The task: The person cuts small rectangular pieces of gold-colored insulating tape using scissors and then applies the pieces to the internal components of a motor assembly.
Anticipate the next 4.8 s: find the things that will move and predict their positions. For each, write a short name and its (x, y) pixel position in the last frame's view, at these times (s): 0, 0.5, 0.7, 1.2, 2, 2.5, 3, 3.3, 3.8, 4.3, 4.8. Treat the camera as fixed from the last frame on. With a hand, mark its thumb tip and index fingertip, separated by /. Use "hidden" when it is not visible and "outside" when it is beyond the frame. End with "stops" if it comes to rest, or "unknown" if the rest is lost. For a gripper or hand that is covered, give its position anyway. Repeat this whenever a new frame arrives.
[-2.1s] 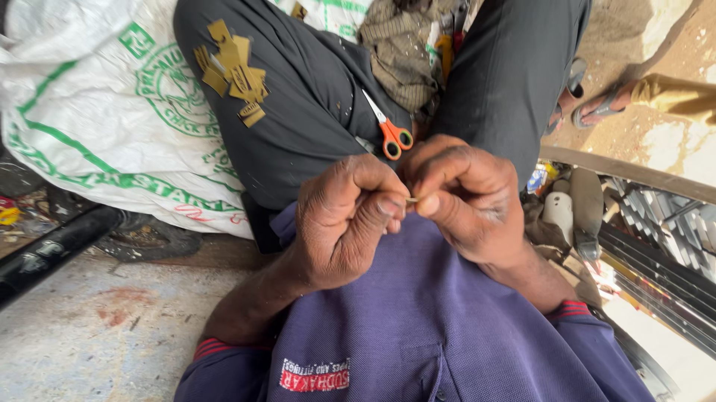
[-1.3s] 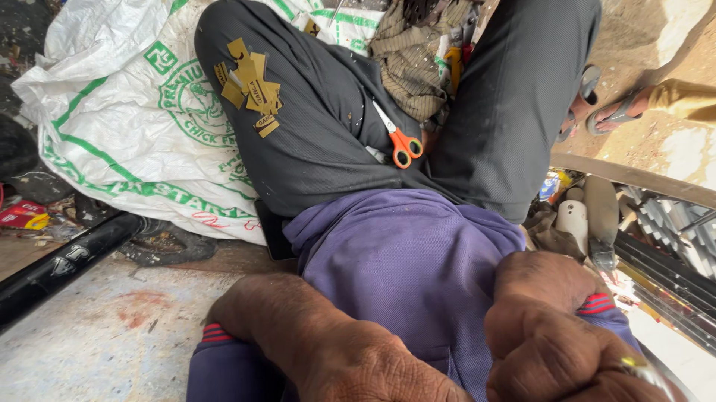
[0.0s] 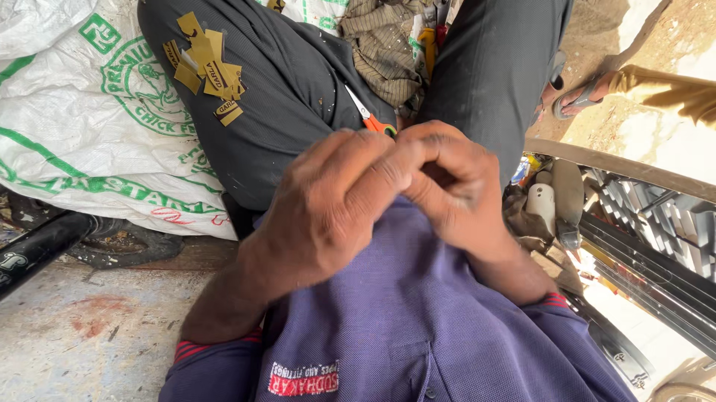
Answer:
small gold insulation piece: hidden (380, 149) (382, 153) (382, 154) (380, 161) (377, 155) (383, 162) (405, 185) (427, 196) (409, 188) hidden
left hand: (393, 178)/(409, 145) (372, 153)/(374, 137) (374, 153)/(372, 147) (375, 157)/(373, 148) (376, 155)/(371, 154) (375, 156)/(368, 156) (372, 163)/(375, 159) (388, 181)/(393, 178) (409, 194)/(404, 186) (395, 190)/(397, 187) outside
right hand: (397, 180)/(400, 166) (396, 153)/(394, 143) (393, 154)/(390, 149) (392, 157)/(385, 147) (390, 158)/(384, 152) (387, 157)/(384, 155) (397, 162)/(392, 158) (419, 185)/(414, 182) (418, 211)/(430, 192) (425, 198)/(421, 189) outside

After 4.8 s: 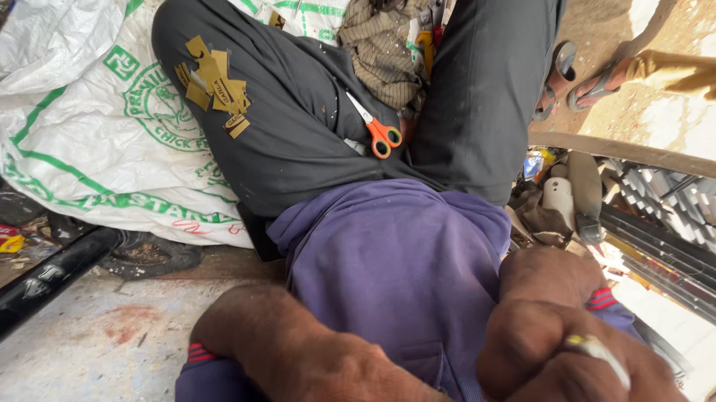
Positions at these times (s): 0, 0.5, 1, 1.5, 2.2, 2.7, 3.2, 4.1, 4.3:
small gold insulation piece: hidden hidden hidden hidden (500, 294) (413, 81) (409, 81) (416, 50) outside
left hand: outside outside/(477, 394) (471, 398)/(480, 389) (460, 401)/(469, 398) (446, 289)/(457, 290) (404, 87)/(400, 82) (398, 76)/(399, 70) (407, 52)/(412, 25) outside
right hand: outside outside outside (604, 396)/(560, 397) (531, 289)/(519, 290) (424, 88)/(423, 79) (412, 76)/(415, 70) (416, 66)/(421, 59) (425, 3)/outside

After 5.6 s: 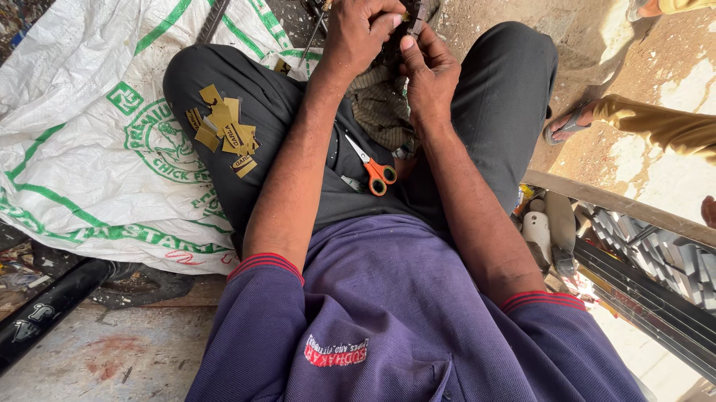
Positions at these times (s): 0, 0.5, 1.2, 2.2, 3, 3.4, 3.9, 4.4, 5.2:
small gold insulation piece: (282, 67) (282, 67) (282, 67) (282, 67) hidden hidden (396, 133) (396, 149) (390, 168)
dark slotted motor stator with shaft: (407, 22) (406, 21) (404, 22) (402, 10) (395, 16) (391, 25) stops
left hand: (397, 14)/(399, 11) (396, 20)/(402, 13) (391, 24)/(406, 4) (380, 34)/(403, 2) (320, 47)/(316, 28) (291, 49)/(292, 49) (390, 141)/(386, 119) (389, 153)/(386, 143) (388, 167)/(385, 165)
right hand: (406, 41)/(412, 22) (411, 37)/(416, 24) (411, 35)/(418, 9) (412, 37)/(423, 17) (416, 31)/(442, 6) (412, 95)/(417, 79) (405, 132)/(409, 128) (404, 156)/(399, 145) (402, 166)/(394, 162)

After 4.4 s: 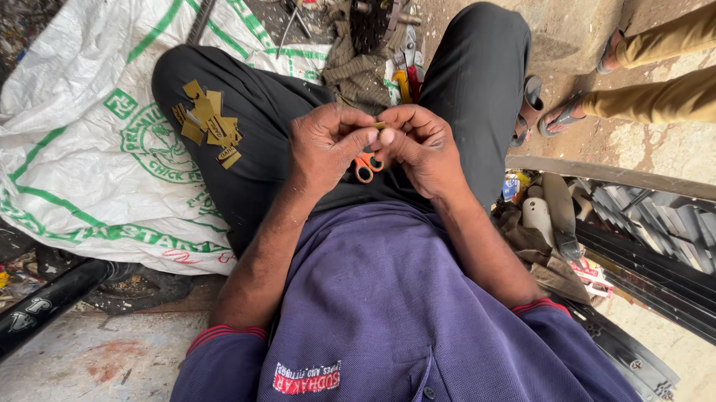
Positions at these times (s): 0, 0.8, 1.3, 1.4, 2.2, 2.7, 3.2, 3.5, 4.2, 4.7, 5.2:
small gold insulation piece: (379, 125) (374, 143) (376, 150) (378, 151) (374, 156) (378, 148) (375, 150) (376, 147) hidden hidden (355, 158)
left hand: (373, 130)/(369, 120) (370, 141)/(367, 139) (372, 150)/(370, 145) (373, 151)/(370, 146) (372, 150)/(366, 150) (380, 150)/(371, 146) (367, 149)/(369, 148) (373, 153)/(374, 146) (371, 159)/(372, 153) (366, 155)/(364, 152) (355, 168)/(357, 159)
right hand: (387, 131)/(382, 121) (385, 140)/(378, 137) (386, 149)/(379, 141) (387, 150)/(380, 142) (384, 151)/(379, 150) (386, 148)/(386, 146) (385, 147)/(381, 146) (389, 153)/(387, 149) (390, 154)/(389, 154) (373, 160)/(373, 153) (374, 166)/(372, 164)

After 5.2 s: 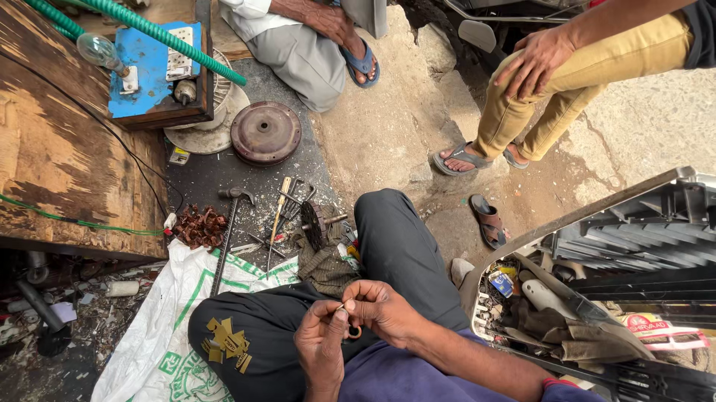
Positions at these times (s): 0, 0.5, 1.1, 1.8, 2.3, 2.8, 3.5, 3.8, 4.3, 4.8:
small gold insulation piece: (343, 306) (341, 307) (389, 335) hidden hidden hidden hidden (360, 334) (361, 330) (362, 327)
left hand: (342, 312)/(341, 305) (334, 311)/(337, 306) (363, 338)/(373, 330) outside outside outside (352, 329)/(353, 317) (354, 333)/(354, 324) (362, 334)/(360, 332) (360, 330)/(358, 322)
right hand: (349, 303)/(349, 303) (346, 305)/(346, 306) (397, 334)/(404, 328) outside outside outside (367, 324)/(364, 320) stops

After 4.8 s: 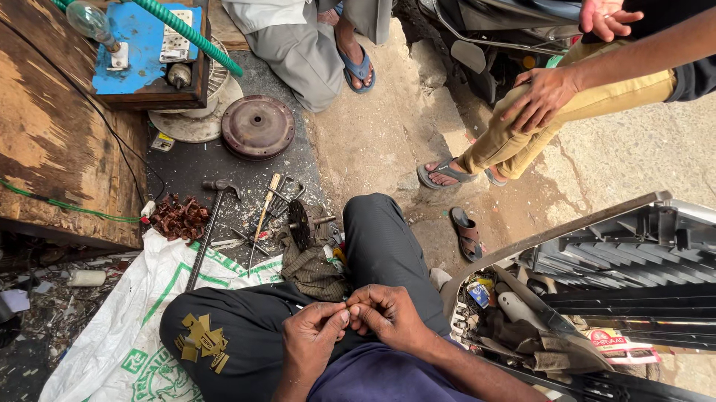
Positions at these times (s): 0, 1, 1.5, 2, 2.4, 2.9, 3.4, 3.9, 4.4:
small gold insulation piece: (348, 309) (348, 314) (350, 315) (351, 317) (353, 318) (352, 313) (360, 285) (360, 295) (363, 296)
left hand: (345, 312)/(344, 305) (346, 316)/(343, 308) (350, 321)/(349, 318) (352, 318)/(351, 311) (351, 317)/(351, 314) (350, 315)/(349, 315) (357, 290)/(350, 278) (360, 296)/(354, 291) (356, 297)/(358, 298)
right hand: (354, 306)/(349, 307) (356, 312)/(352, 313) (360, 318)/(356, 317) (363, 313)/(357, 314) (360, 314)/(356, 317) (360, 312)/(356, 314) (369, 285)/(366, 280) (370, 295)/(368, 291) (370, 297)/(367, 294)

